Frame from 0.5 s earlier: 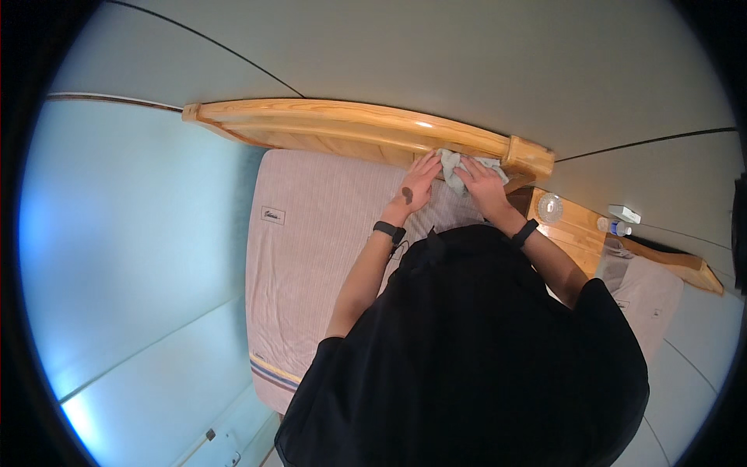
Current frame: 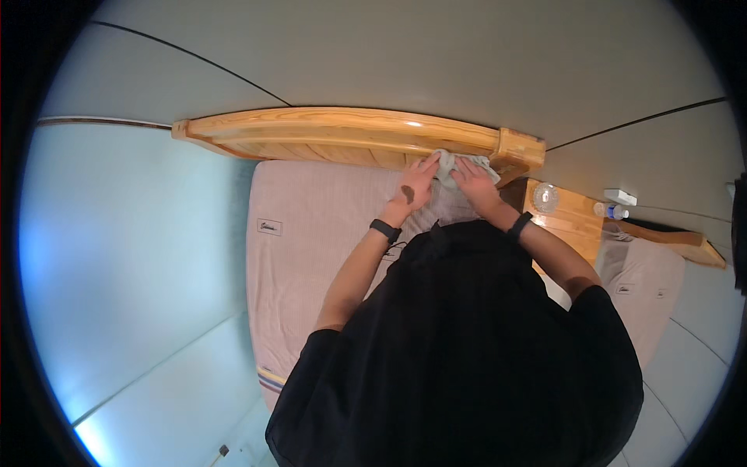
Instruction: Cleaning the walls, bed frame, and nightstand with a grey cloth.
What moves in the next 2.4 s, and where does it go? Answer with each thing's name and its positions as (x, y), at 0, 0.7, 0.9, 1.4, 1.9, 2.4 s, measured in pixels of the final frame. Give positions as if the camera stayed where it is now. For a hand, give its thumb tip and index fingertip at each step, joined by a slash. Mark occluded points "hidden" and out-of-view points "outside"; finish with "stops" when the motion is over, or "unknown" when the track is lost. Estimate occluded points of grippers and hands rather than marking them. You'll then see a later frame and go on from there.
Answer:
grey cleaning cloth: (455, 167) (454, 168) (454, 168) (413, 164) (533, 169) (510, 154)
left hand: (425, 184)/(437, 165) (426, 184)/(436, 163) (430, 185)/(440, 165) (404, 180)/(411, 155) (483, 185)/(509, 160) (490, 169)/(514, 144)
right hand: (461, 183)/(453, 171) (456, 182)/(453, 170) (458, 180)/(456, 170) (440, 178)/(426, 167) (556, 174)/(556, 155) (537, 181)/(534, 146)

